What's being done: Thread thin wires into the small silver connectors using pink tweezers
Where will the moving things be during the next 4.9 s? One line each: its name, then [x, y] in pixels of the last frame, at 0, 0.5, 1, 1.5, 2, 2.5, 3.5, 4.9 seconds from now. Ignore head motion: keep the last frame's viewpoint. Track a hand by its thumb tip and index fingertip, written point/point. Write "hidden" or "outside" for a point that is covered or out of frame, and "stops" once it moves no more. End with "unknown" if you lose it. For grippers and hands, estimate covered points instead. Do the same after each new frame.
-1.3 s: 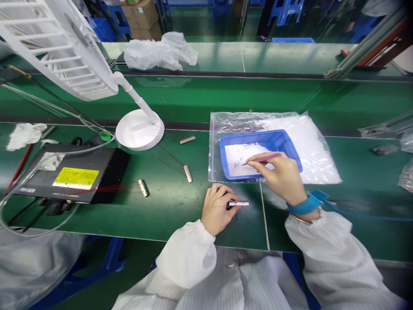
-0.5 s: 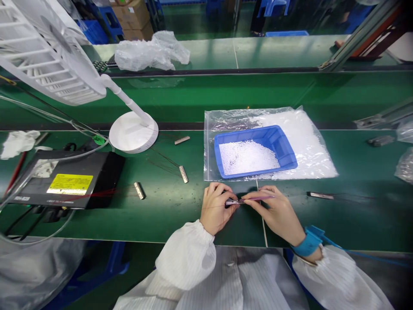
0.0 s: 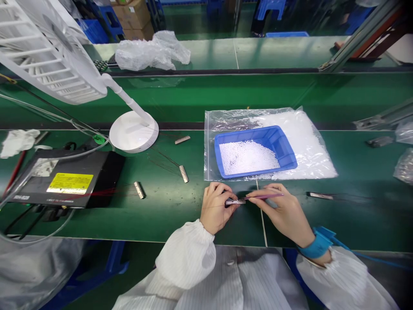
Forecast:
pink tweezers: [262, 197] [257, 198] [257, 198] [256, 199] [254, 196] [252, 201] [250, 156] [244, 152]
right hand: [252, 200]/[248, 197] [248, 199]/[245, 200] [248, 200]/[245, 200] [247, 200]/[243, 200] [245, 199]/[244, 202] [244, 202]/[242, 202] [241, 161]/[241, 161] [237, 156]/[238, 157]

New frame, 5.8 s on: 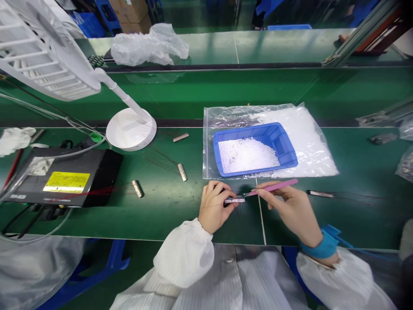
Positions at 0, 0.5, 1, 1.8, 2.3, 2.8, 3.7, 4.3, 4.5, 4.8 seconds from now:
pink tweezers: [271, 188] [270, 194] [268, 193] [273, 198] [271, 202] [271, 203] [267, 202] [293, 182] [266, 159] [246, 153]
left hand: [238, 203]/[237, 198] [241, 202]/[241, 199] [242, 201]/[240, 199] [243, 203]/[242, 197] [246, 201]/[245, 199] [246, 202]/[245, 199] [246, 202]/[246, 199] [245, 203]/[245, 197] [240, 205]/[241, 196] [239, 205]/[238, 198]
right hand: [260, 191]/[258, 190] [262, 195]/[259, 192] [260, 195]/[257, 191] [265, 198]/[262, 197] [261, 202]/[256, 200] [260, 203]/[256, 201] [256, 204]/[252, 200] [272, 183]/[268, 176] [254, 162]/[251, 160] [238, 156]/[237, 157]

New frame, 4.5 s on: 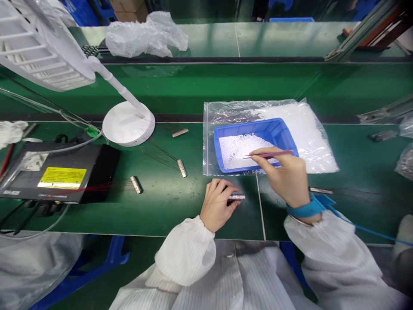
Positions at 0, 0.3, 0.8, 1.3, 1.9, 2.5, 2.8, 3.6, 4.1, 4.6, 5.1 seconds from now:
pink tweezers: [268, 155] [246, 149] [242, 148] [248, 147] [242, 147] [266, 183] [260, 192] [259, 193] [260, 193] [259, 187] [259, 184]
right hand: [256, 157]/[252, 156] [239, 152]/[237, 153] [235, 152]/[236, 153] [239, 152]/[239, 152] [235, 152]/[236, 153] [255, 186]/[250, 185] [249, 194]/[245, 194] [249, 195]/[244, 195] [249, 195]/[245, 195] [249, 191]/[246, 191] [249, 188]/[248, 188]

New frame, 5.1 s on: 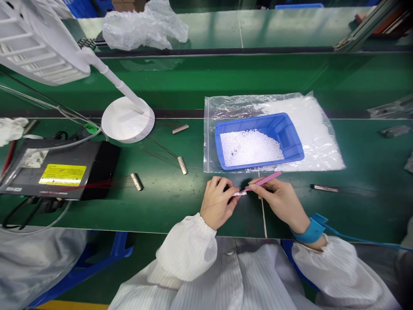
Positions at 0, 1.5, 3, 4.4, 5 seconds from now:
pink tweezers: [261, 182] [263, 186] [282, 168] [276, 170] [262, 188]
right hand: [251, 185]/[249, 185] [251, 190]/[249, 189] [262, 172]/[260, 169] [259, 173]/[255, 171] [250, 191]/[248, 190]

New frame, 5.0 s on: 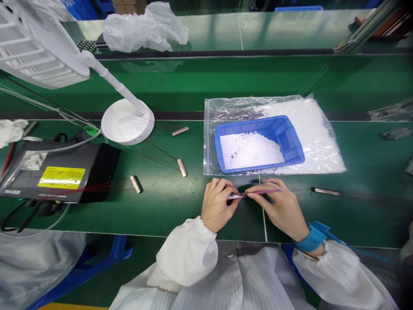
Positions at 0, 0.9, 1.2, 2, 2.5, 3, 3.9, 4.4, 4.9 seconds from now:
pink tweezers: [262, 192] [263, 192] [262, 192] [258, 194] [267, 191] [254, 147] [290, 144] [309, 176] [333, 219]
right hand: [251, 195]/[248, 193] [251, 194]/[248, 193] [251, 195]/[248, 193] [249, 196]/[246, 195] [254, 193]/[251, 191] [246, 151]/[245, 151] [271, 145]/[267, 144] unknown

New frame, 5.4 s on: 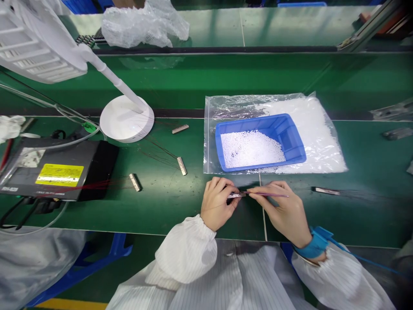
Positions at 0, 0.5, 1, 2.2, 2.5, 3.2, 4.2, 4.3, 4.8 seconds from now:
pink tweezers: [266, 195] [256, 147] [248, 145] [248, 142] [246, 143] [248, 143] [249, 142] [249, 142] [282, 175]
right hand: [255, 196]/[249, 192] [246, 150]/[244, 152] [239, 149]/[239, 149] [239, 147]/[239, 147] [238, 146]/[238, 147] [240, 148]/[240, 148] [240, 148]/[241, 147] [240, 148]/[241, 148] [260, 176]/[255, 172]

